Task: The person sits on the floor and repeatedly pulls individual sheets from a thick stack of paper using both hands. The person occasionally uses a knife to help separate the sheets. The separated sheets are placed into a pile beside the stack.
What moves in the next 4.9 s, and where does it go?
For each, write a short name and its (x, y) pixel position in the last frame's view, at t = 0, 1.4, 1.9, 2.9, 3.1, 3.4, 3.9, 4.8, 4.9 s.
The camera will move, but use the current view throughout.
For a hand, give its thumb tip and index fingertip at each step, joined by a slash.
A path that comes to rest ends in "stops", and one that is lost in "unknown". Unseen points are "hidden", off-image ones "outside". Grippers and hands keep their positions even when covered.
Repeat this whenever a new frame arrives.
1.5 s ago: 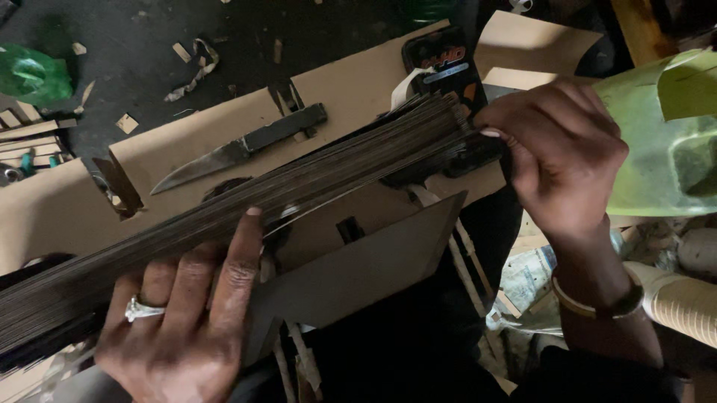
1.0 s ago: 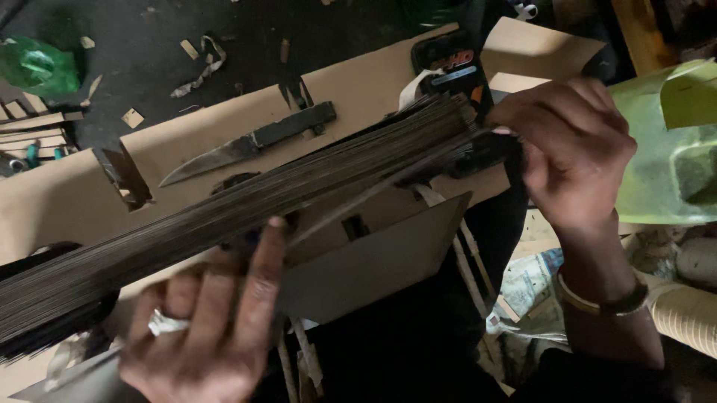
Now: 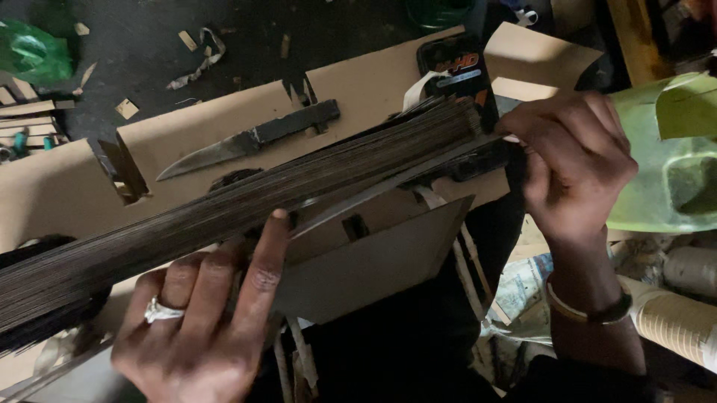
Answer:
bunch of long thin grey sheets: (300, 229) (291, 228) (300, 235) (300, 228) (287, 229) (287, 236) (285, 233) (291, 226) (291, 227)
left hand: (252, 248)/(273, 214) (234, 243)/(267, 205) (248, 252)/(275, 212) (238, 258)/(273, 204) (238, 258)/(246, 215) (248, 261)/(241, 221) (255, 253)/(244, 220) (270, 248)/(257, 216) (270, 249)/(256, 215)
right hand: (518, 133)/(507, 128) (515, 134)/(504, 124) (516, 117)/(508, 124) (531, 119)/(547, 97) (524, 144)/(545, 128) (463, 158)/(483, 145) (461, 157)/(478, 141) (461, 158)/(475, 147) (462, 158)/(476, 147)

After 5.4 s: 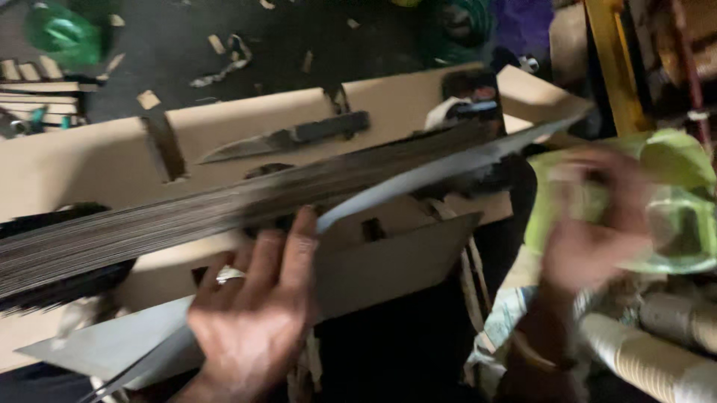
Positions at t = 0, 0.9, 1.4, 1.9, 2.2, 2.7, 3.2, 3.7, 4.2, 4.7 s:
knife with dark wrapped handle: (286, 138) (294, 106) (612, 211) (606, 138) (593, 135) (588, 153) (578, 151) (573, 197) (611, 150) (445, 121)
bunch of long thin grey sheets: (329, 217) (325, 220) (314, 214) (316, 213) (318, 218) (318, 220) (319, 212) (322, 234) (343, 214) (297, 227)
left hand: (294, 255)/(304, 205) (279, 258)/(296, 209) (280, 243)/(286, 198) (270, 249)/(291, 197) (276, 247)/(297, 200) (283, 259)/(298, 209) (276, 240)/(303, 192) (305, 239)/(344, 215) (286, 242)/(333, 199) (261, 248)/(273, 207)
right hand: (566, 166)/(575, 159) (347, 119)/(333, 93) (638, 164)/(657, 140) (654, 136)/(637, 127) (658, 122)/(622, 121) (624, 159)/(611, 143) (609, 151)/(595, 145) (626, 216)/(604, 202) (610, 149)/(602, 152) (455, 117)/(462, 97)

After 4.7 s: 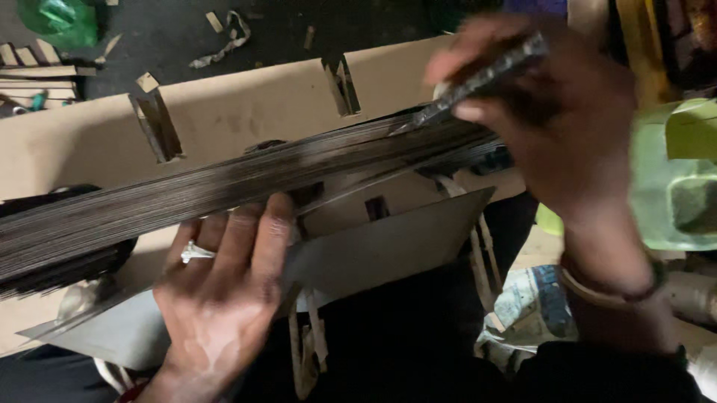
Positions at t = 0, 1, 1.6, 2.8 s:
knife with dark wrapped handle: (465, 90) (490, 100) (490, 100) (491, 90)
bunch of long thin grey sheets: (303, 210) (273, 212) (272, 210) hidden
left hand: (265, 233)/(277, 189) (207, 235)/(203, 210) (216, 243)/(218, 218) (206, 235)/(199, 213)
right hand: (475, 87)/(485, 63) (527, 143)/(516, 150) (528, 145)/(519, 154) (518, 146)/(507, 151)

